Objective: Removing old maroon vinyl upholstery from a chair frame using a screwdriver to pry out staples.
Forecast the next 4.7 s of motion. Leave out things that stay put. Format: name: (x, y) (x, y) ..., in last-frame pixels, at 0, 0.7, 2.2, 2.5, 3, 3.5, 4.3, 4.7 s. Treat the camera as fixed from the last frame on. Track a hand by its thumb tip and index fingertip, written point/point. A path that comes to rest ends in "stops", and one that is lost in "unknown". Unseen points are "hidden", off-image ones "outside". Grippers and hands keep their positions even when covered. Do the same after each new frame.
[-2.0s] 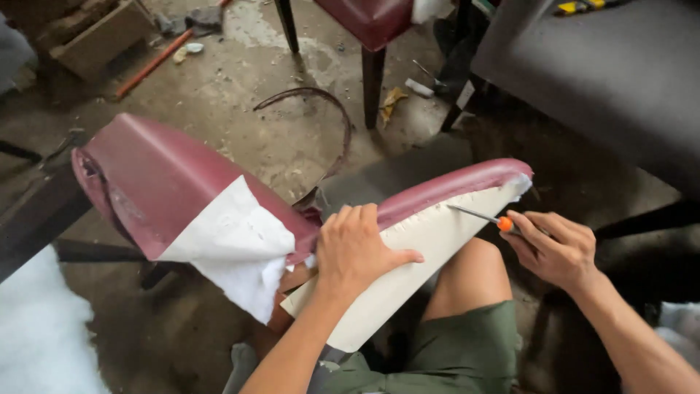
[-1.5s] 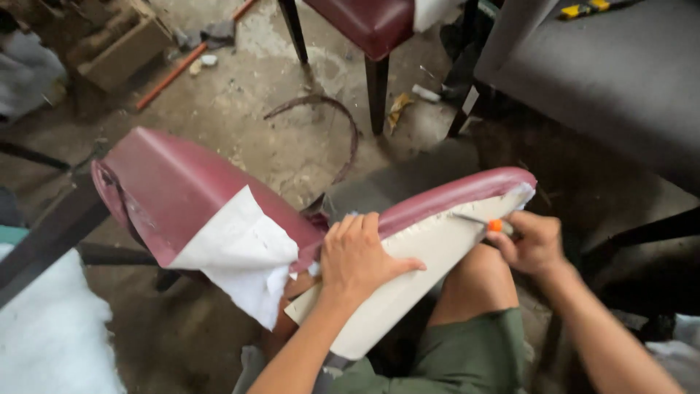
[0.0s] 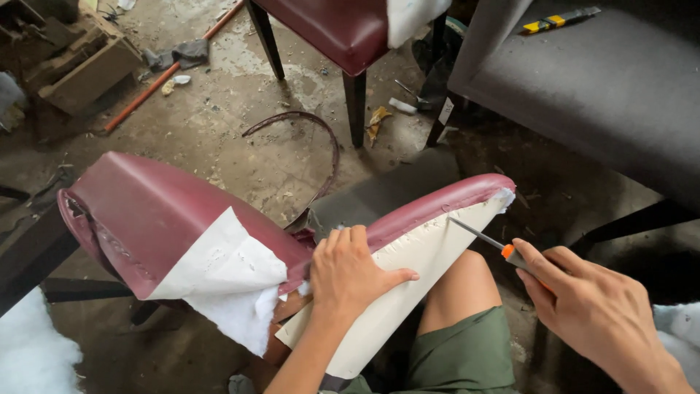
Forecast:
orange and grey handled screwdriver: (507, 252) (480, 240) (513, 251) (521, 247) (497, 233) (518, 245) (514, 241) (519, 244)
maroon vinyl chair with cream backing: (295, 270) (297, 268) (312, 265) (311, 265) (314, 258) (311, 263) stops
left hand: (420, 278)/(362, 248) (418, 279)/(365, 246) (432, 218)/(392, 228) (408, 209)/(388, 228) (409, 209)/(394, 226) (405, 210)/(391, 232) (430, 210)/(385, 227) (443, 216)/(387, 230)
right hand: (526, 266)/(516, 239) (484, 244)/(483, 256) (518, 268)/(522, 246) (530, 259)/(528, 240) (495, 245)/(500, 228) (528, 260)/(526, 238) (519, 254)/(519, 234) (532, 257)/(525, 236)

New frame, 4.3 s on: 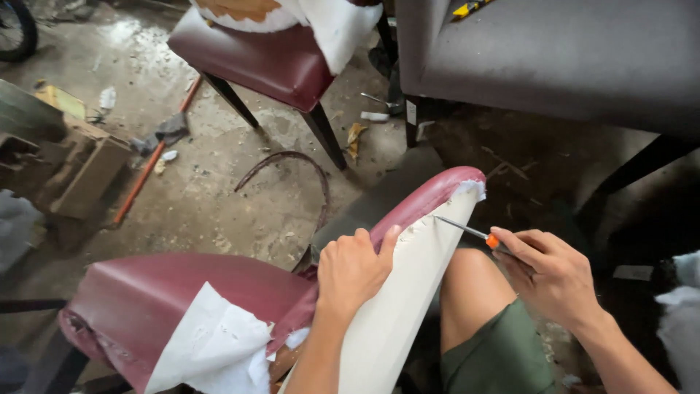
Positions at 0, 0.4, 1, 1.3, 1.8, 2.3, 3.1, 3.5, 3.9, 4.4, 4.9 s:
orange and grey handled screwdriver: (491, 241) (495, 243) (477, 247) (483, 227) (479, 230) (465, 253) (529, 240) (460, 278) (459, 284) (450, 280) (447, 285)
left hand: (398, 232)/(364, 259) (410, 237)/(365, 262) (411, 239)/(370, 256) (407, 237)/(368, 261) (408, 237)/(367, 261) (408, 237)/(367, 260) (404, 233)/(365, 258) (414, 241)/(370, 250) (410, 245)/(371, 251) (410, 246)/(376, 254) (392, 239)/(368, 250)
right hand: (501, 252)/(492, 232) (512, 253)/(498, 235) (478, 249)/(476, 235) (480, 232)/(480, 218) (471, 234)/(485, 226) (473, 239)/(471, 282) (529, 242)/(502, 259) (472, 303)/(468, 282) (471, 306)/(470, 283) (451, 317)/(447, 285) (452, 311)/(452, 286)

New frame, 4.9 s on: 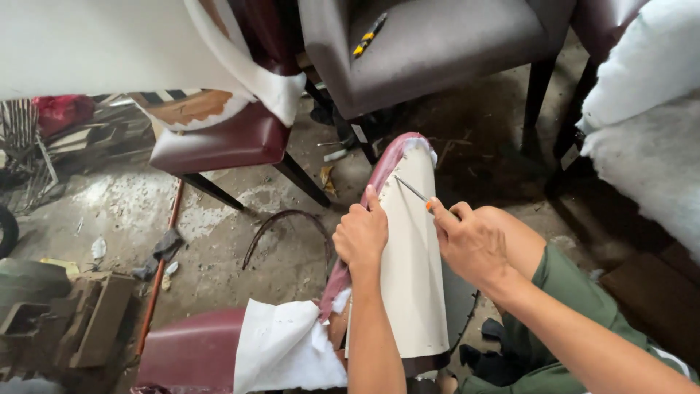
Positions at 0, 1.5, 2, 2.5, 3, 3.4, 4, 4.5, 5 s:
orange and grey handled screwdriver: (428, 204) (416, 215) (445, 203) (460, 151) (425, 141) (432, 139) (438, 136) (419, 134) (419, 135)
maroon vinyl chair with cream backing: (332, 293) (327, 292) (330, 291) (342, 288) (348, 291) (355, 291) (355, 294) (355, 285) (350, 295)
left hand: (374, 190)/(364, 218) (359, 199)/(357, 220) (367, 191)/(363, 217) (423, 205)/(392, 189) (431, 217)/(404, 195) (438, 212)/(409, 194) (440, 212)/(419, 196) (433, 181)/(411, 182) (434, 252)/(379, 228)
right hand: (440, 220)/(431, 203) (429, 216)/(418, 229) (459, 203)/(457, 221) (456, 167)/(482, 175) (413, 173)/(424, 169) (418, 169)/(430, 166) (426, 170)/(433, 166) (407, 170)/(426, 157) (416, 173)/(426, 161)

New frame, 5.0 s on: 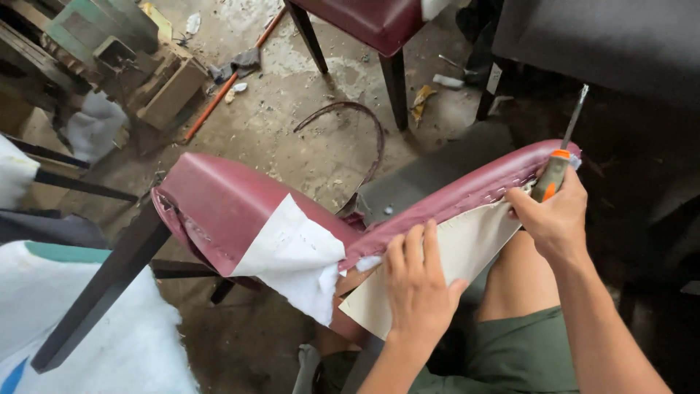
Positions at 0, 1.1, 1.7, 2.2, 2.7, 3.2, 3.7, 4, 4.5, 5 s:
orange and grey handled screwdriver: (560, 154) (544, 231) (439, 290) (408, 277) (411, 249) (417, 257) (409, 262) (427, 272) (424, 256) (398, 242)
maroon vinyl chair with cream backing: (355, 252) (367, 252) (319, 257) (325, 252) (326, 248) (323, 250) (326, 247) stops
left hand: (461, 279)/(428, 223) (490, 237)/(475, 221) (274, 300)/(247, 307) (249, 257)/(267, 242) (251, 258)/(259, 238) (251, 258)/(258, 237) (255, 256)/(262, 238) (255, 258)/(262, 239) (256, 257)/(265, 240) (260, 256)/(268, 241)
right hand: (515, 192)/(538, 189) (561, 246)/(565, 234) (457, 305)/(451, 281) (432, 287)/(411, 262) (429, 257)/(411, 237) (430, 261)/(422, 252) (418, 273)/(426, 259) (435, 263)/(451, 302) (440, 268)/(431, 243) (430, 243)/(398, 231)

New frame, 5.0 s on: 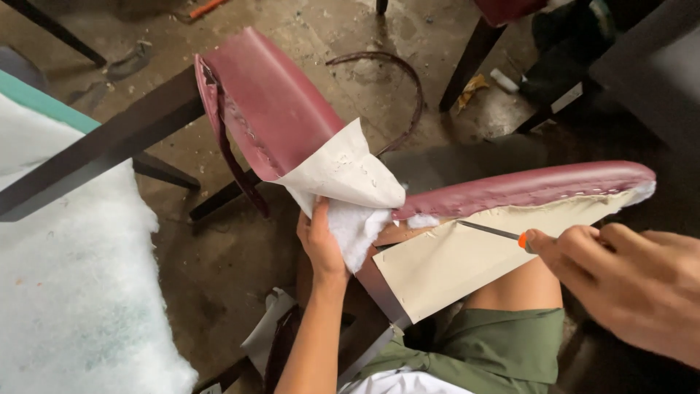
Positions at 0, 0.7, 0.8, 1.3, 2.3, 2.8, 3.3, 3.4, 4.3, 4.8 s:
orange and grey handled screwdriver: (524, 240) (508, 252) (509, 255) (482, 260) (535, 278) (454, 282) (452, 278) (450, 269) (451, 285) (449, 277)
right hand: (570, 253)/(532, 227) (518, 267)/(524, 250) (513, 265)/(522, 251) (504, 261)/(498, 301) (531, 277)/(521, 302) (477, 303)/(470, 277) (471, 296)/(462, 273) (471, 280)/(463, 275) (465, 294)/(464, 275) (456, 285)/(458, 272)

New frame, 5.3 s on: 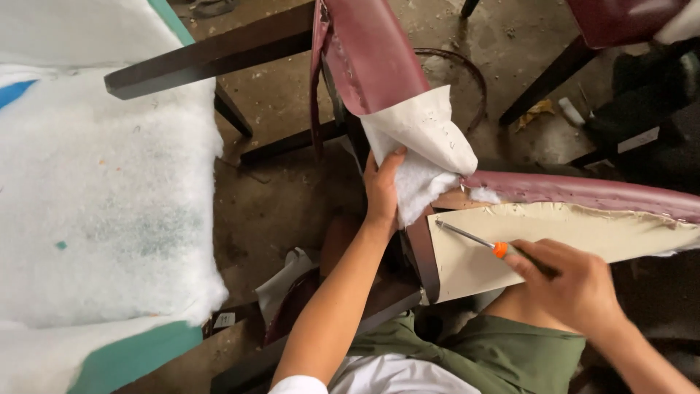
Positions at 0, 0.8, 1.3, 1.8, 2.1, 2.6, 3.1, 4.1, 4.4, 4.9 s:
orange and grey handled screwdriver: (501, 250) (534, 258) (673, 321) (669, 284) (657, 272) (646, 258) (665, 271) (640, 253) (623, 252) (625, 256)
maroon vinyl chair with cream backing: (468, 181) (455, 183) (563, 179) (546, 193) (552, 193) (547, 183) (561, 184) (578, 185) (576, 185) (572, 181)
left hand: (403, 153)/(402, 135) (388, 161)/(392, 163) (615, 251)/(622, 185) (655, 243)/(628, 184) (649, 239)/(615, 194) (654, 227)/(606, 184) (667, 228)/(617, 188) (678, 231)/(636, 202) (679, 232)/(639, 197) (685, 232)/(638, 192)
right hand: (512, 258)/(515, 248) (545, 276)/(518, 275) (669, 344)/(661, 330) (662, 304)/(671, 289) (652, 287)/(656, 274) (644, 271)/(636, 260) (665, 287)/(648, 276) (641, 265)/(613, 255) (623, 261)/(598, 255) (627, 259)/(604, 256)

